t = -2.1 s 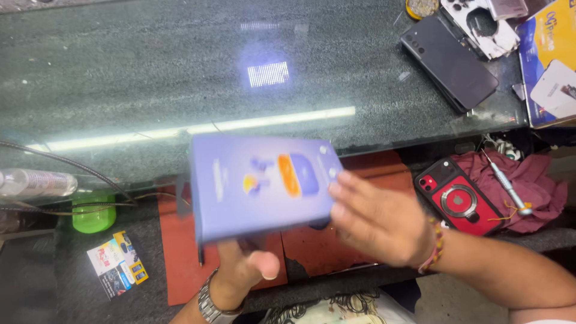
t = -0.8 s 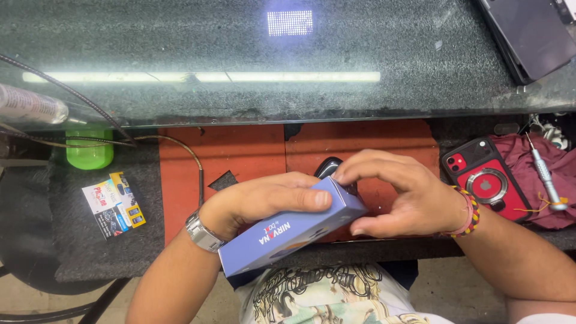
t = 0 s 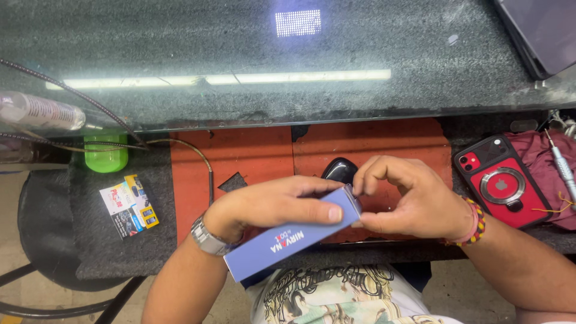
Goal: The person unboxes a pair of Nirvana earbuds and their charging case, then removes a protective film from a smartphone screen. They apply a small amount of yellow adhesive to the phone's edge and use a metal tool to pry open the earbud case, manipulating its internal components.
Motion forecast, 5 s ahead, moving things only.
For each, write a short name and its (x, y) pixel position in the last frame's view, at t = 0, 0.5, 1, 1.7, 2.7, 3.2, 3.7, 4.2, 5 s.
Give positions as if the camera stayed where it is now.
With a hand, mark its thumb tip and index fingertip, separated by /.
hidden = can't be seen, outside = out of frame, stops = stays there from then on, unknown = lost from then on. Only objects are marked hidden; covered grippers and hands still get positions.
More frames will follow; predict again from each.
purple Nirvana earbuds box: (292, 236) (295, 246) (317, 231) (270, 170) (269, 159) (281, 163) (291, 166) (272, 164) (206, 135)
left hand: (339, 215)/(354, 206) (336, 243)/(346, 201) (350, 265)/(342, 175) (172, 159)/(252, 97) (278, 198)/(315, 153) (260, 205)/(316, 159) (283, 214)/(318, 158) (255, 214)/(310, 152) (170, 191)/(227, 111)
right hand: (364, 222)/(376, 196) (362, 234)/(366, 197) (357, 237)/(362, 215) (353, 243)/(354, 164) (341, 229)/(347, 195) (373, 206)/(423, 165) (358, 185)/(385, 177) (351, 203)/(359, 205) (372, 234)/(393, 236)

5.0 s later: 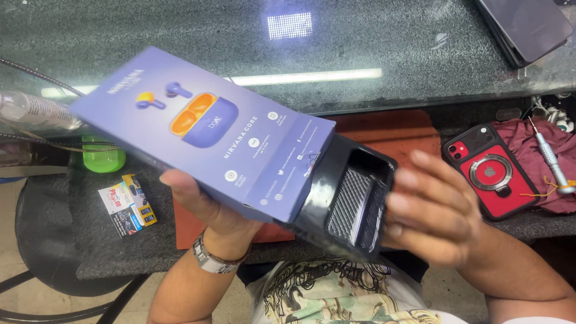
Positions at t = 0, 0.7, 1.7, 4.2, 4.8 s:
purple Nirvana earbuds box: (203, 131) (156, 108) (132, 109) (373, 109) (352, 117)
black plastic packaging tray: (347, 198) (327, 159) (340, 219) hidden hidden
left hand: (168, 184)/(222, 108) (211, 180)/(229, 117) (138, 182)/(165, 91) (393, 181)/(388, 142) (284, 126)/(286, 104)
right hand: (367, 222)/(386, 220) (340, 204)/(344, 117) (397, 239)/(352, 195) (422, 124)/(429, 99) (471, 139)/(456, 86)

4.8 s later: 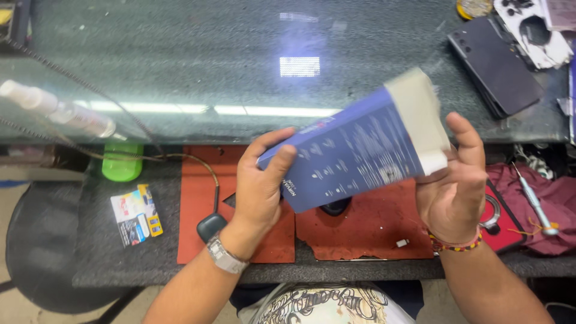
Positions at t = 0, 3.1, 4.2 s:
left hand: (293, 152)/(295, 133) (379, 259)/(385, 244) (253, 248)/(242, 217)
right hand: (462, 176)/(448, 129) (507, 177)/(507, 155) (344, 217)/(337, 193)

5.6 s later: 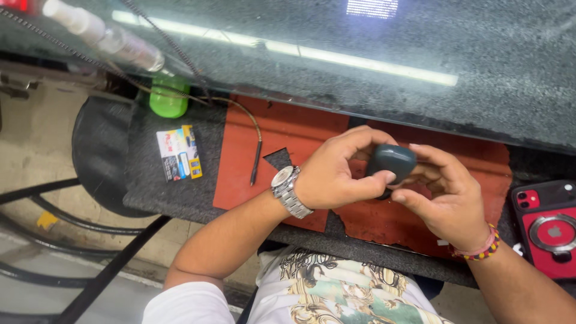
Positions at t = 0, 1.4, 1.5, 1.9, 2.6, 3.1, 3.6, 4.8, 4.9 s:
dark green earbud charging case: (392, 164) (240, 159) (240, 158) (244, 158) (252, 151) (245, 149) (243, 157) (252, 149) (252, 149)
braided charging cable: (247, 112) (251, 124) (252, 122) (253, 122) (258, 103) (251, 110) (255, 116) (244, 122) (246, 122)
left hand: (386, 179)/(396, 148) (232, 161)/(230, 137) (235, 162)/(230, 137) (247, 171)/(232, 136) (146, 167)/(64, 141) (200, 162)/(194, 125) (233, 168)/(218, 129) (248, 164)/(235, 138) (248, 164)/(234, 138)
right hand: (398, 196)/(408, 149) (269, 169)/(270, 160) (270, 168)/(272, 160) (270, 166)/(273, 159) (278, 150)/(280, 145) (276, 149)/(276, 146) (272, 157)/(271, 147) (273, 150)/(275, 147) (273, 150)/(275, 147)

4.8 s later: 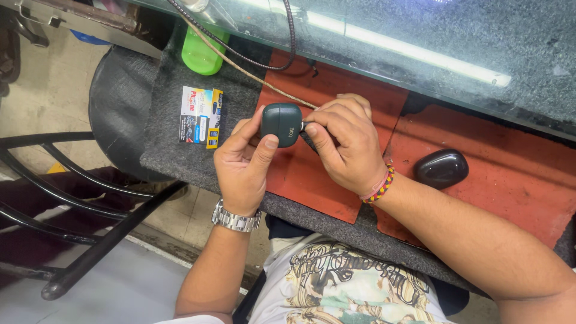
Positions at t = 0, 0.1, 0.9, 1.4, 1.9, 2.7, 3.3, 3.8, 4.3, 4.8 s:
dark green earbud charging case: (281, 124) (281, 124) (279, 123) (297, 129) (375, 177) (374, 195) (372, 196) (382, 187) (385, 198) (382, 204)
braided charging cable: (281, 92) (282, 92) (280, 91) (306, 76) stops
dark green earbud: hidden hidden hidden hidden (383, 174) (389, 195) (405, 199) (397, 196) stops
dark green earbud: hidden hidden hidden hidden (381, 181) (381, 181) (381, 181) (381, 181) (414, 188) (396, 197)
left hand: (276, 140)/(265, 110) (276, 140)/(265, 109) (271, 135)/(263, 107) (286, 140)/(281, 112) (362, 136)/(385, 137) (404, 147)/(400, 189) (400, 145)/(408, 196) (393, 128)/(428, 177) (397, 132)/(435, 169) (399, 135)/(439, 178)
right hand: (307, 128)/(309, 125) (307, 128)/(309, 125) (308, 127)/(308, 124) (318, 140)/(322, 106) (388, 201)/(400, 149) (399, 205)/(397, 195) (416, 209)/(419, 196) (392, 201)/(399, 177) (420, 199)/(417, 175) (405, 206)/(411, 188)

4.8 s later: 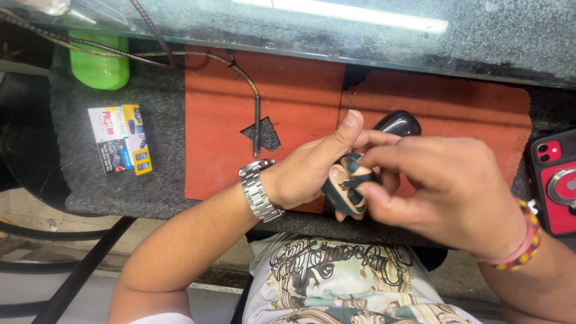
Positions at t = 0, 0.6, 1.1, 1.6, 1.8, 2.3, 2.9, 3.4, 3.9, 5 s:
dark green earbud charging case: (347, 187) (339, 165) (342, 164) (349, 152) (353, 163) (317, 207) stops
dark green earbud: (356, 196) (356, 196) (354, 167) hidden hidden hidden hidden hidden hidden hidden
dark green earbud: (357, 180) (337, 156) (337, 156) hidden hidden hidden hidden hidden hidden hidden
smartphone with teal patterned back: hidden hidden hidden hidden outside outside outside outside (336, 149) (364, 134)
left hand: (347, 111)/(399, 143) (324, 91)/(370, 95) (333, 103)/(364, 83) (366, 135)/(350, 71) (375, 143)/(353, 64) (337, 70)/(326, 31) outside outside (358, 74)/(403, 105) (370, 107)/(402, 119)
right hand: (369, 183)/(372, 164) (360, 155)/(355, 130) (359, 174)/(359, 156) (358, 177)/(360, 114) (369, 150)/(363, 108) (353, 150)/(353, 126) (340, 158)/(336, 136) (345, 150)/(341, 133) (422, 108)/(426, 76) (410, 112)/(420, 68)

